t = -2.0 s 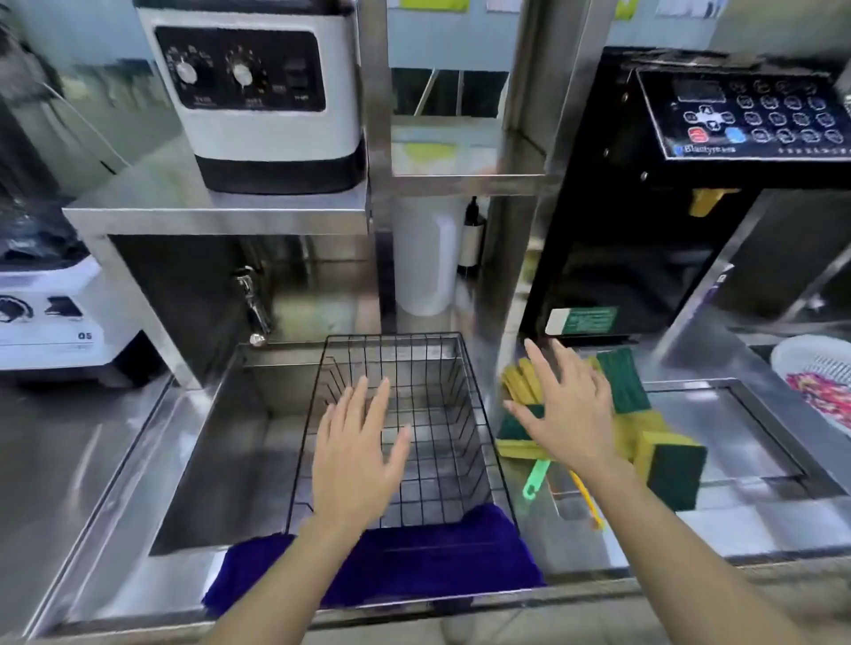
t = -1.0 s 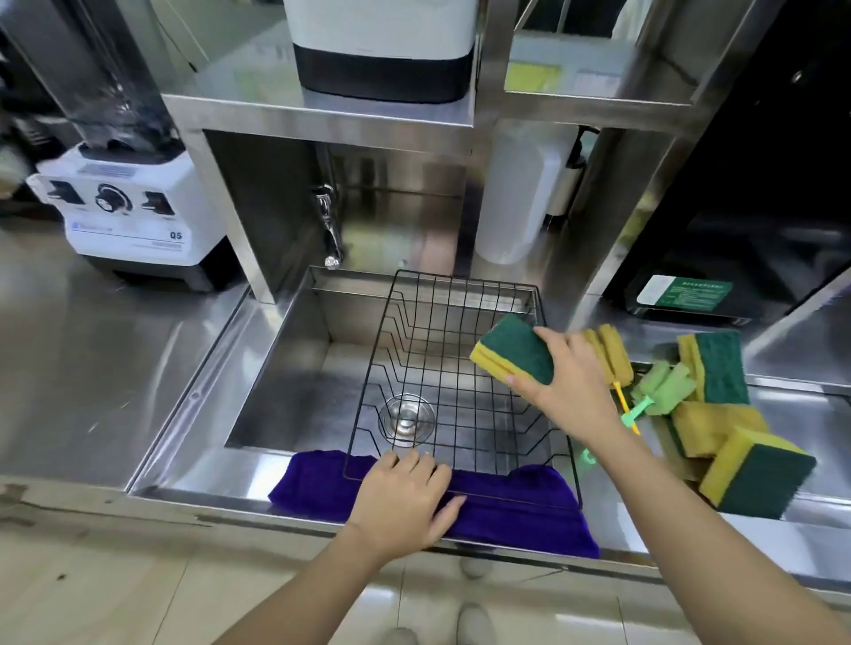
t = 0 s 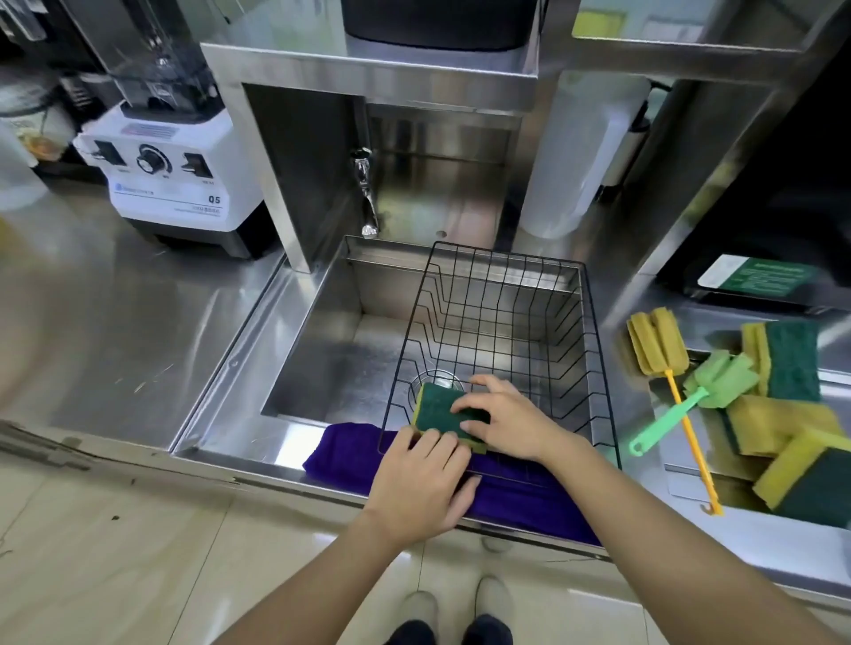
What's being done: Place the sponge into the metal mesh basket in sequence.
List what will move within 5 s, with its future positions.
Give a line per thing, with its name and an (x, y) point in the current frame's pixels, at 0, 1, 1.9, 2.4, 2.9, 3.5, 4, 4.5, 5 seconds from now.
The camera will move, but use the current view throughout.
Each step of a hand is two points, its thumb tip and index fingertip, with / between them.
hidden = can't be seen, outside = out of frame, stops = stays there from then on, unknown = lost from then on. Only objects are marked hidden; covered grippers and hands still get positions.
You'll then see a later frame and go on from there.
green and yellow sponge: (807, 479) (789, 468) (631, 278) (473, 342) (461, 366) stops
green and yellow sponge: (778, 423) (778, 423) (778, 423) (778, 423) (778, 423) (778, 423) (767, 414) (816, 438) (670, 312)
left hand: (476, 472)/(456, 454) (611, 513)/(582, 491) (509, 471)/(490, 454) (466, 455)/(455, 442) (469, 459)/(459, 440) (558, 497)/(541, 462) (583, 503)/(566, 471) (582, 502)/(566, 473) (515, 478)/(506, 445)
right hand: (458, 419)/(447, 405) (776, 459)/(837, 425) (650, 263)/(681, 300) (486, 328)/(492, 344) (475, 362)/(478, 376) (585, 322)/(577, 324) (718, 423)/(763, 388) (785, 441)/(832, 431) (712, 287)/(700, 287)

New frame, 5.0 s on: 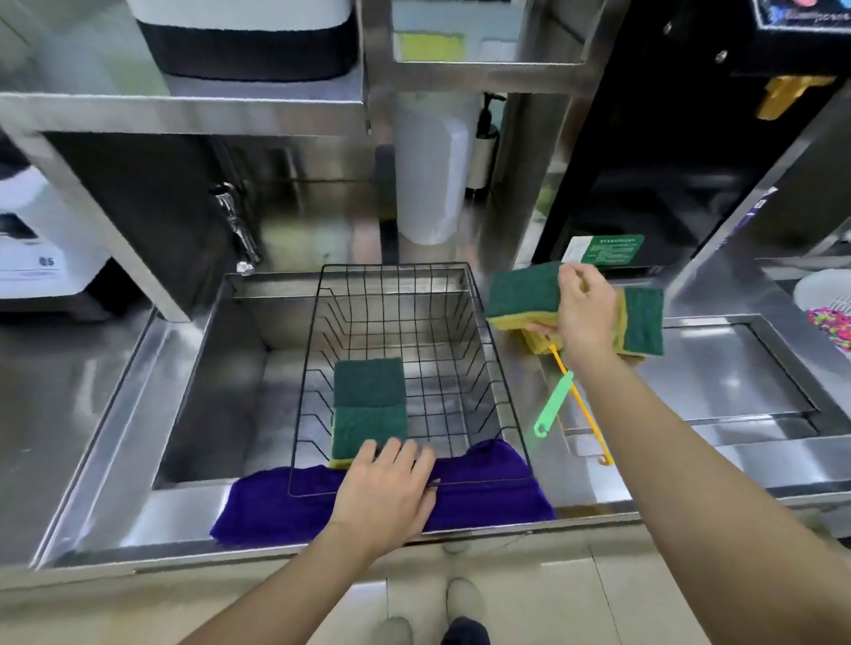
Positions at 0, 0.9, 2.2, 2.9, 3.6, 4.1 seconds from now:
green and yellow sponge: (528, 297) (361, 329) (367, 342) stops
green and yellow sponge: (638, 321) (638, 321) (638, 321) (647, 310) (466, 250) (374, 293)
left hand: (432, 481)/(420, 452) (387, 477)/(374, 457) (496, 482)/(480, 444) (500, 483)/(487, 451) (430, 473)/(413, 452) (420, 469)/(405, 453)
right hand: (559, 268)/(551, 269) (373, 319)/(385, 318) (558, 301)/(560, 298) (623, 332)/(668, 339) (468, 280)/(497, 244) (386, 308)/(390, 275)

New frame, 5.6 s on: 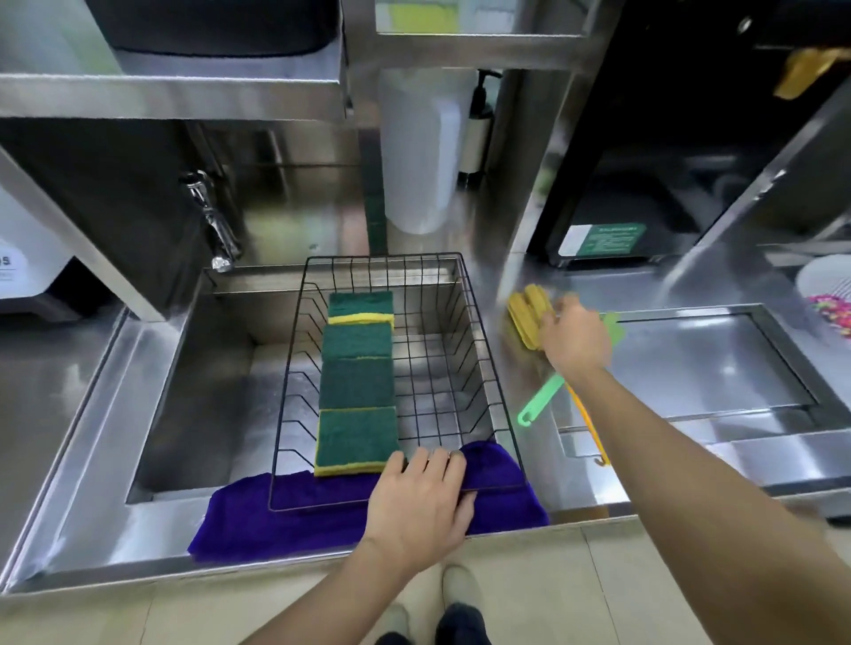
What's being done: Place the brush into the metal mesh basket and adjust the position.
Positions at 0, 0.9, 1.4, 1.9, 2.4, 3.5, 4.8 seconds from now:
green sponge-head brush: (556, 380) (549, 308) (420, 357) (410, 370) stops
yellow sponge-head brush: (552, 359) (552, 359) (552, 359) (552, 359) (552, 359) (525, 348) (425, 332)
left hand: (468, 490)/(446, 468) (450, 484)/(428, 469) (427, 489)/(397, 476) (427, 485)/(396, 481) (482, 489)/(455, 473) (462, 494)/(439, 476) (427, 355)/(410, 321)
right hand: (553, 309)/(560, 309) (536, 306)/(570, 279) (422, 364)/(438, 318) (402, 381)/(417, 359) (478, 335)/(470, 331) (497, 333)/(509, 311) (434, 331)/(448, 278)

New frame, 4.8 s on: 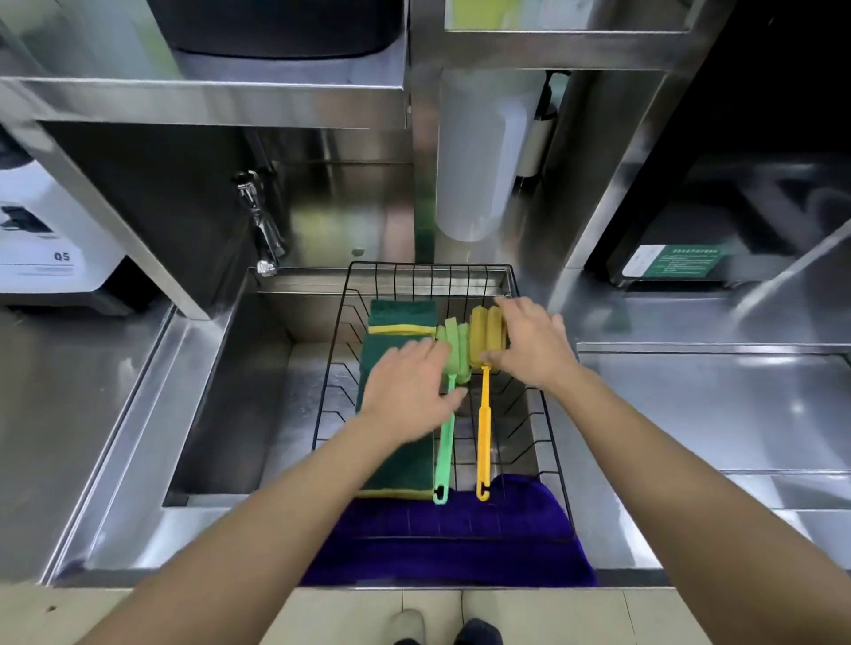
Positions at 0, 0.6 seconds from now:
left hand: (470, 380)/(453, 340) (474, 382)/(464, 303)
right hand: (478, 352)/(496, 294) (471, 359)/(473, 286)

